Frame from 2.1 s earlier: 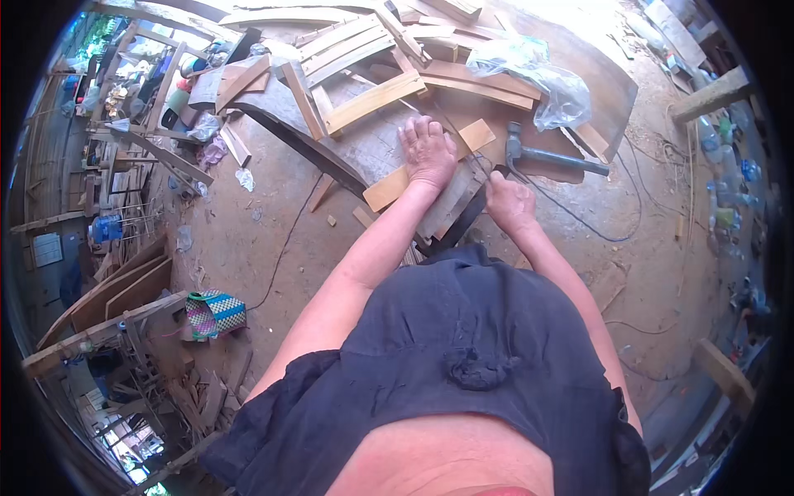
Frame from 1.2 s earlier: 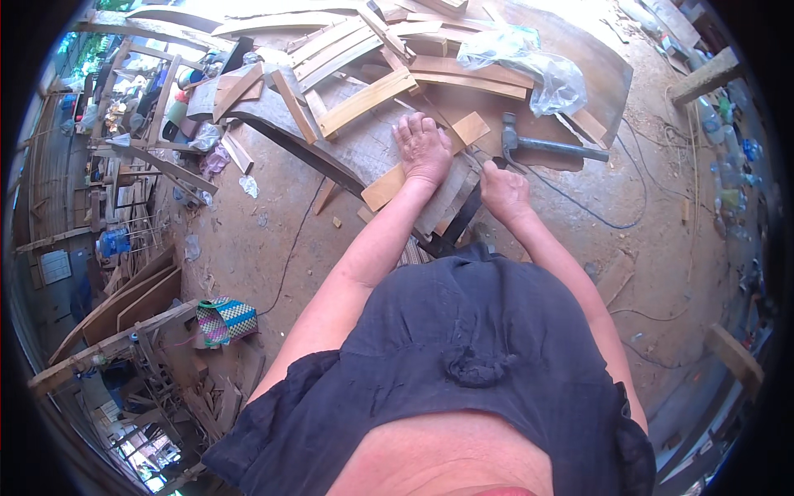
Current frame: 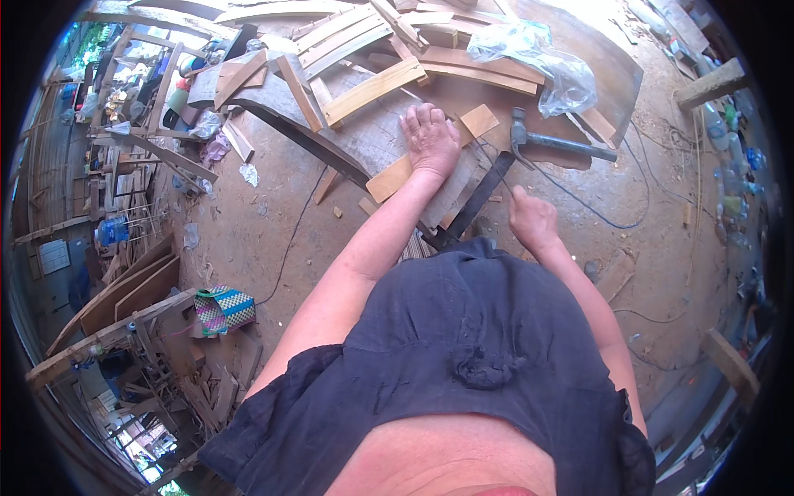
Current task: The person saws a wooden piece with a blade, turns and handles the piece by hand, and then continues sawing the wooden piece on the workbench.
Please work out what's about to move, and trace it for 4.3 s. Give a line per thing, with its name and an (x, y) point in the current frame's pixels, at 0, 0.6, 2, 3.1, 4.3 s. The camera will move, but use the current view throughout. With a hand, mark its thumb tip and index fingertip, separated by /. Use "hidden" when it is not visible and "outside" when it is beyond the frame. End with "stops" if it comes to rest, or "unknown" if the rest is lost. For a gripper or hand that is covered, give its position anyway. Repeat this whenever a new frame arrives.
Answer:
long dark saw blade: (501, 177) (485, 153) (484, 156) (526, 162) (482, 150)
right hand: (514, 200)/(518, 204) (501, 175)/(507, 180) (502, 181)/(506, 185) (526, 178)/(525, 192) (495, 171)/(502, 173)

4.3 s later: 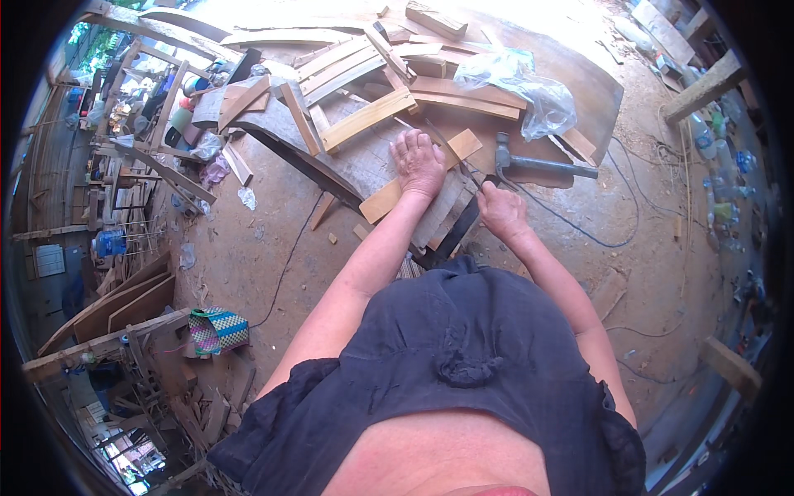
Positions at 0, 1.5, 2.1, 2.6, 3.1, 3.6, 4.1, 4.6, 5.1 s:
short light wooden slat: hidden (420, 177) (420, 176) (418, 176) (348, 221) (348, 221) (348, 221) (414, 178) (425, 174)
long dark saw blade: (468, 174) (478, 187) (469, 174) (488, 166) (521, 207) (503, 197) (502, 188) (555, 124) (565, 93)
right hand: (480, 193)/(487, 195) (493, 211)/(496, 212) (471, 184)/(476, 190) (493, 181)/(500, 190) (523, 222)/(527, 231) (511, 220)/(515, 225) (511, 215)/(515, 221) (553, 140)/(556, 149) (573, 102)/(578, 102)

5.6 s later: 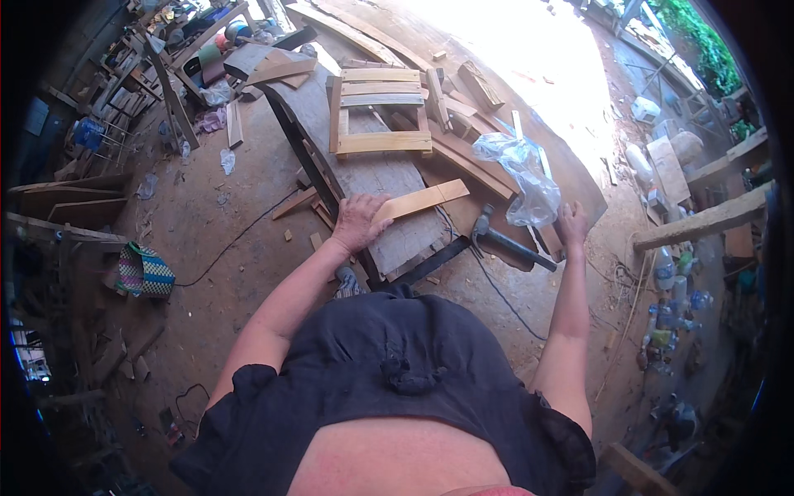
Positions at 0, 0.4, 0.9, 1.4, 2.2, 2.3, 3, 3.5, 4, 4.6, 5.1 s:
short light wooden slat: (409, 203) (429, 233) (399, 263) (412, 233) (401, 224) (401, 224) (395, 231) (396, 233) (397, 233) (398, 235) (398, 219)
long dark saw blade: hidden hidden hidden hidden hidden hidden hidden hidden hidden (553, 201) (616, 198)
left hand: (387, 222)/(386, 199) (402, 244)/(405, 217) (393, 227)/(396, 218) (366, 219)/(366, 222) (353, 232)/(349, 228) (354, 233)/(351, 227) (412, 234)/(410, 226) (410, 240)/(415, 228) (408, 241)/(411, 231) (408, 247)/(414, 231) (414, 231)/(416, 206)
right hand: (562, 204)/(571, 201) (462, 244)/(464, 200) (434, 252)/(439, 223) (456, 210)/(452, 208) (450, 227)/(456, 218) (453, 227)/(458, 219) (454, 235)/(457, 225) (452, 239)/(457, 229) (560, 210)/(560, 206) (550, 214)/(560, 215) (600, 213)/(602, 219)

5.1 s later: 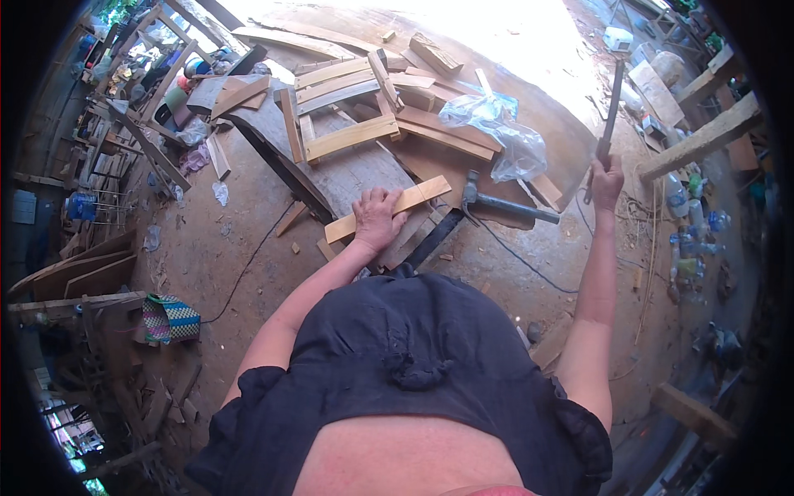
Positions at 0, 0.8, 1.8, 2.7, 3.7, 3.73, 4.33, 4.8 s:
long dark saw blade: (607, 136) (454, 207) (442, 215) (452, 231) (453, 231) (449, 221) (442, 207) (440, 208)
left hand: (405, 217)/(401, 192) (411, 189)/(401, 177) (416, 189)/(404, 175) stops
right hand: (593, 156)/(596, 161) (457, 231)/(464, 229) (446, 239)/(456, 236) (457, 252)/(465, 252) (457, 254)/(464, 252) (455, 245)/(462, 244) (451, 233)/(458, 233) (448, 235)/(457, 235)

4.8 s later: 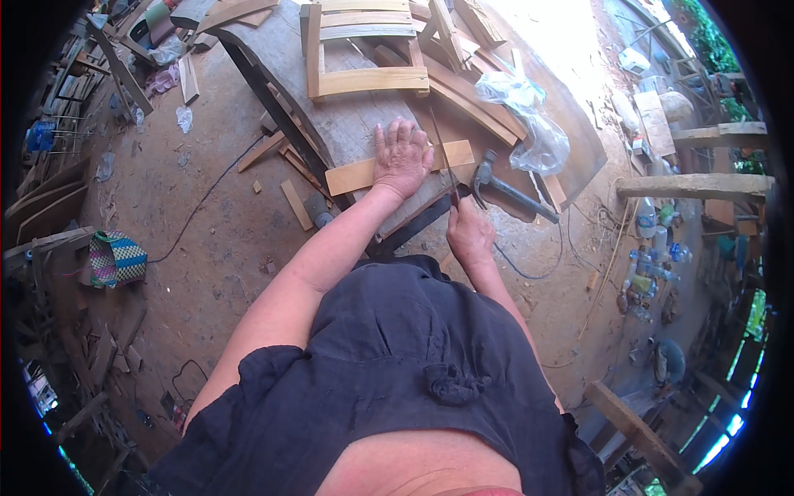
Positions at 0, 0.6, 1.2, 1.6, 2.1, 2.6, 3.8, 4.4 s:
long dark saw blade: (450, 181) (459, 211) (450, 205) (452, 179) (450, 175) (450, 176) (454, 201) (451, 180)
right hand: (454, 211)/(462, 213) (458, 233)/(466, 235) (452, 228)/(459, 227) (452, 210)/(459, 210) (451, 207)/(458, 207) (451, 206)/(458, 206) (455, 225)/(461, 225) (451, 203)/(458, 204)

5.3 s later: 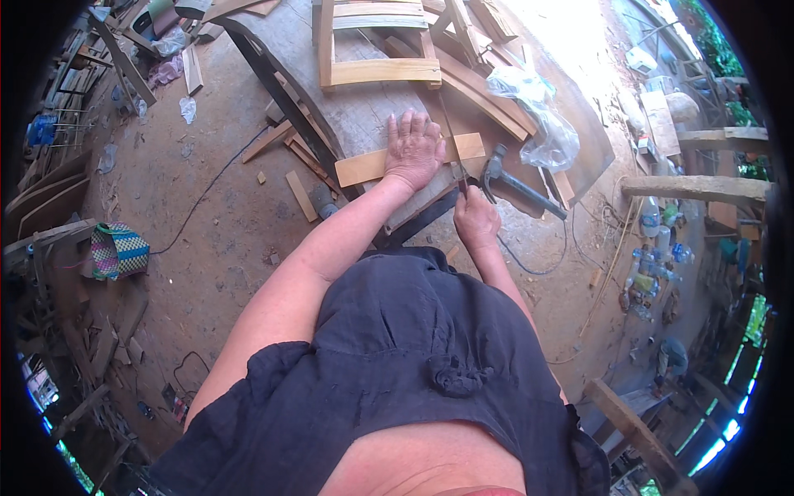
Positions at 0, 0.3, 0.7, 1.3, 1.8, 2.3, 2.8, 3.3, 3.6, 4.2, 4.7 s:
long dark saw blade: (460, 170) (469, 209) (468, 209) (463, 192) (457, 170) (457, 171) (464, 196) (454, 163) (466, 195) (459, 178) (461, 186)
right hand: (463, 200)/(469, 201) (469, 230)/(473, 228) (468, 233)/(472, 234) (462, 214)/(467, 213) (462, 201)/(467, 202) (460, 195)/(465, 194) (466, 223)/(470, 220) (460, 188)/(465, 189) (467, 212)/(470, 213) (465, 204)/(469, 205) (462, 212)/(468, 210)

